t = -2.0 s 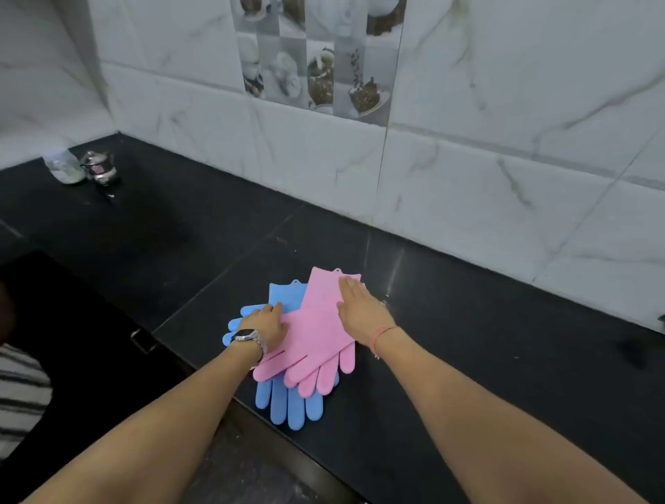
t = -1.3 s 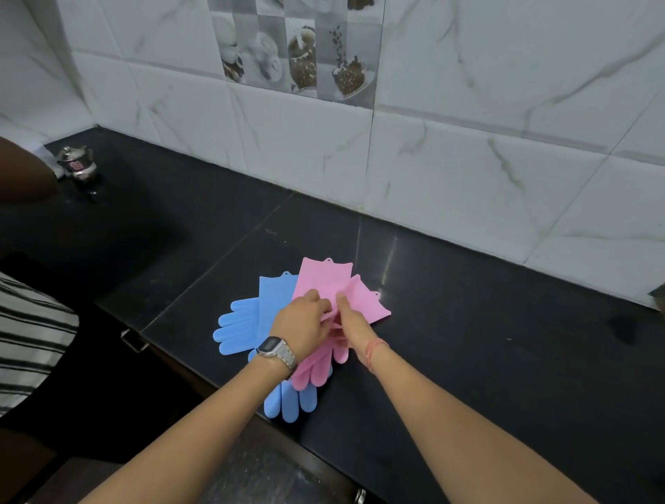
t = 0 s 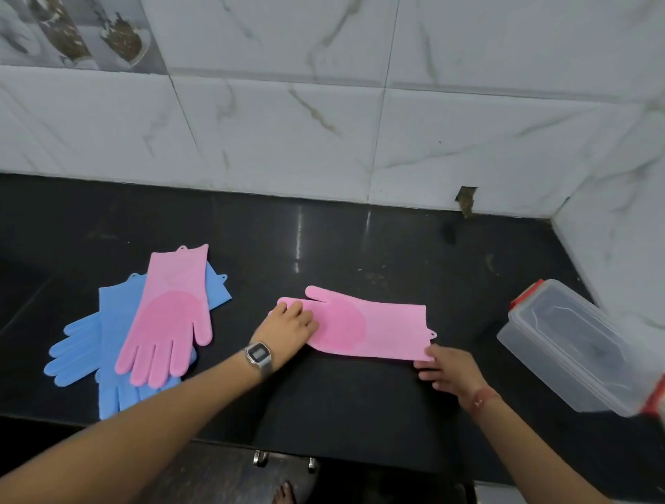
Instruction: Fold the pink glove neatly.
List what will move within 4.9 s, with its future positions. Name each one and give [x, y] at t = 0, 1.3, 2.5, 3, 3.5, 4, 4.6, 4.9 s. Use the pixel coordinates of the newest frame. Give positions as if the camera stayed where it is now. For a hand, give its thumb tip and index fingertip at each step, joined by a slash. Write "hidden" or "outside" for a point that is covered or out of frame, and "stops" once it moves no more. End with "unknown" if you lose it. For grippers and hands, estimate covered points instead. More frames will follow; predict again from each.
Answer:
pink rubber glove: [359, 326] [357, 340] [350, 318] stops
pink rubber glove: [169, 312] [169, 312] [169, 312] [169, 312] [168, 312] [229, 333] [331, 333] [390, 342]
left hand: [295, 328]/[306, 324] [321, 307]/[338, 285] [326, 296]/[330, 284] [134, 345]/[122, 330] [143, 351]/[122, 345] [198, 301]/[213, 293] [286, 323]/[282, 298] [364, 381]/[362, 372]
right hand: [427, 349]/[423, 355] [348, 385]/[354, 348] [344, 314]/[354, 289] [275, 324]/[266, 293] [213, 355]/[192, 328] [251, 355]/[255, 296] [340, 320]/[338, 302] [407, 297]/[389, 288]

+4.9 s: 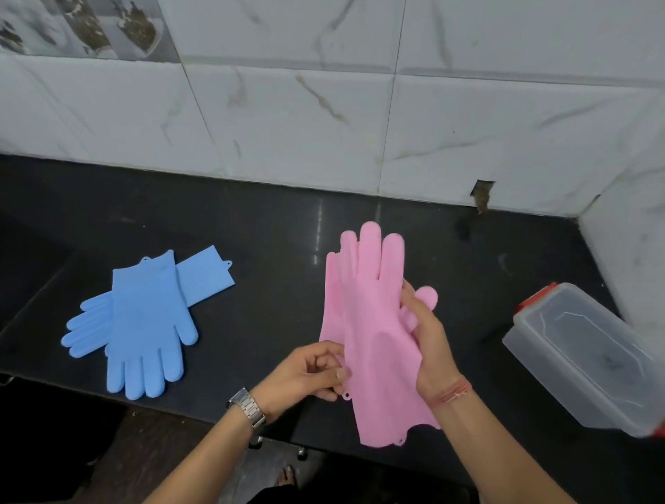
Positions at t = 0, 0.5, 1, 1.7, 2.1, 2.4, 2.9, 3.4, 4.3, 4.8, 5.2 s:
pink rubber glove: [380, 338] [372, 333] [357, 322] [358, 320] [356, 319] [356, 319] [357, 323] [358, 329] [362, 322] [363, 307] [361, 314]
left hand: [349, 375]/[350, 365] [359, 333]/[349, 304] [333, 315]/[332, 303] [336, 313]/[330, 302] [333, 315]/[322, 316] [335, 324]/[320, 315] [320, 333]/[317, 342] [332, 348]/[342, 332] [332, 308]/[333, 312] [340, 292]/[330, 287] [359, 293]/[360, 271]
right hand: [397, 292]/[382, 282] [387, 308]/[380, 280] [374, 298]/[376, 286] [379, 296]/[382, 280] [379, 299]/[382, 280] [381, 330]/[400, 306] [376, 359]/[389, 331] [378, 338]/[367, 322] [393, 319]/[385, 325] [389, 301]/[394, 304] [368, 289]/[373, 266]

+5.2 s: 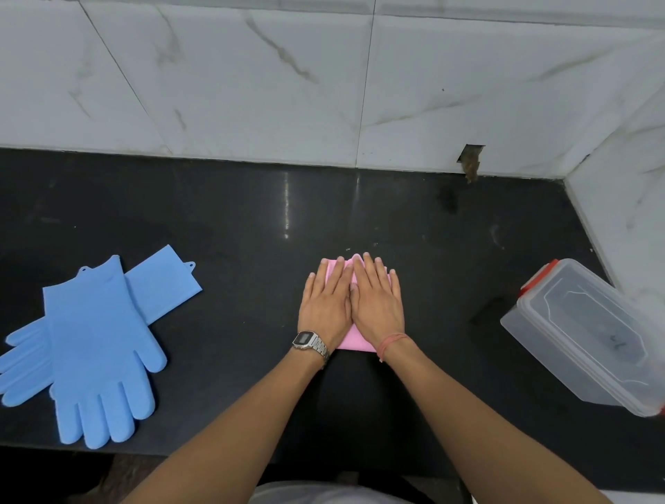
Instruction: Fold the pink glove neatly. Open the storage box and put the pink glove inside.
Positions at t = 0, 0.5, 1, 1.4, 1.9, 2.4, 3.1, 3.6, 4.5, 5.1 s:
pink rubber glove: [351, 307] [350, 304] [349, 302] [351, 304] [348, 302] [349, 305] [368, 305] stops
left hand: [348, 288]/[347, 262] [344, 285]/[340, 259] [343, 284]/[339, 258] [349, 296]/[350, 264] [344, 295]/[343, 265] [345, 294]/[346, 264] [428, 302]/[438, 266] [567, 328]/[588, 296] [588, 336]/[604, 310] [572, 334]/[596, 316]
right hand: [358, 282]/[361, 255] [351, 281]/[354, 254] [350, 280]/[353, 252] [357, 291]/[362, 260] [353, 295]/[357, 266] [355, 295]/[357, 264] [440, 309]/[456, 276] [621, 322]/[660, 294] outside outside

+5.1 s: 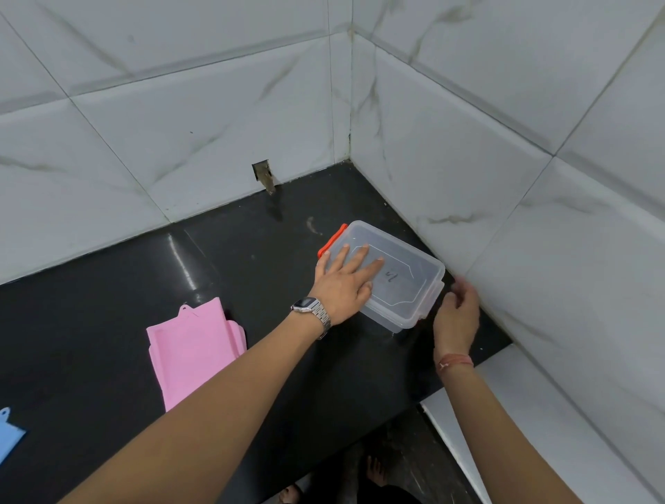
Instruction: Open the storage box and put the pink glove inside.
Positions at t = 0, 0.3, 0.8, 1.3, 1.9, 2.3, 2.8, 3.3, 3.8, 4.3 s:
clear plastic box with red latches: [382, 286] [382, 284] [382, 279] [378, 278] [377, 280] [375, 278] [379, 274] [373, 276] stops
clear plastic lid: [384, 271] [386, 270] [385, 267] [380, 267] [380, 270] [377, 267] [323, 200] [218, 247] [179, 270] [183, 271]
left hand: [369, 281]/[380, 257] [335, 241]/[329, 223] [329, 231]/[331, 246] [323, 260]/[326, 255] [410, 332]/[404, 306] [409, 321]/[398, 298] [317, 223]/[311, 238] [163, 262]/[181, 256] [130, 293]/[142, 296] [156, 360]/[155, 369]
right hand: [450, 292]/[457, 276] [361, 272]/[376, 234] [348, 279]/[366, 244] [351, 275]/[367, 245] [425, 307]/[435, 295] [406, 301]/[425, 287] [411, 300]/[426, 284] [420, 317]/[436, 306] [348, 362]/[340, 344] [233, 355]/[250, 329]

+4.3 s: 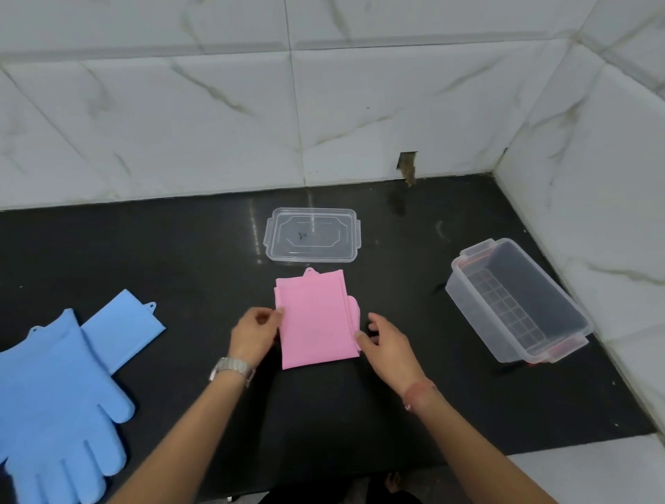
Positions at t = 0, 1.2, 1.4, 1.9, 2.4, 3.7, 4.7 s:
pink rubber glove: [317, 319] [504, 386] [554, 396] outside [617, 337] [540, 309] [525, 317]
clear plastic box with red latches: [519, 301] [519, 301] [519, 301] [519, 301] [503, 320] [498, 306] [515, 310]
left hand: [282, 308]/[276, 316] [411, 374]/[404, 356] [437, 381]/[423, 358] [558, 320]/[535, 280] [500, 318]/[490, 305] [489, 309]/[481, 257] [472, 296]/[475, 259]
right hand: [356, 331]/[369, 312] [431, 376]/[414, 362] [457, 387]/[441, 363] [566, 292]/[563, 271] [525, 325]/[520, 310] [512, 297]/[510, 284] [489, 290]/[500, 275]

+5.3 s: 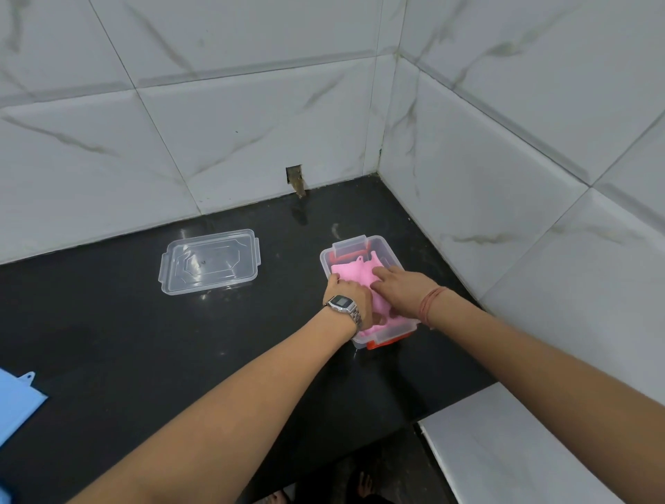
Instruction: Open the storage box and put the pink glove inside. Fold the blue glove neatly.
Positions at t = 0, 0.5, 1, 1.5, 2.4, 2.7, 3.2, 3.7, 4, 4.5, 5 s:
pink rubber glove: [366, 289] [372, 294] [369, 297] [364, 293] [376, 283] [376, 280] stops
blue rubber glove: outside outside outside outside outside outside outside outside outside outside [213, 423]
left hand: [383, 314]/[357, 300] [366, 313]/[367, 276] [371, 302]/[367, 272] [345, 290]/[345, 274] [364, 281]/[360, 253] [351, 306]/[338, 275] [82, 460]/[87, 436] outside outside outside [135, 415]/[135, 398]
right hand: [386, 308]/[374, 286] [388, 304]/[367, 267] [377, 294]/[359, 264] [361, 329]/[343, 286] [371, 315]/[353, 275] [376, 316]/[351, 270] [273, 334]/[254, 287] [65, 497]/[28, 452] outside/[3, 479] outside [203, 416]/[201, 403]

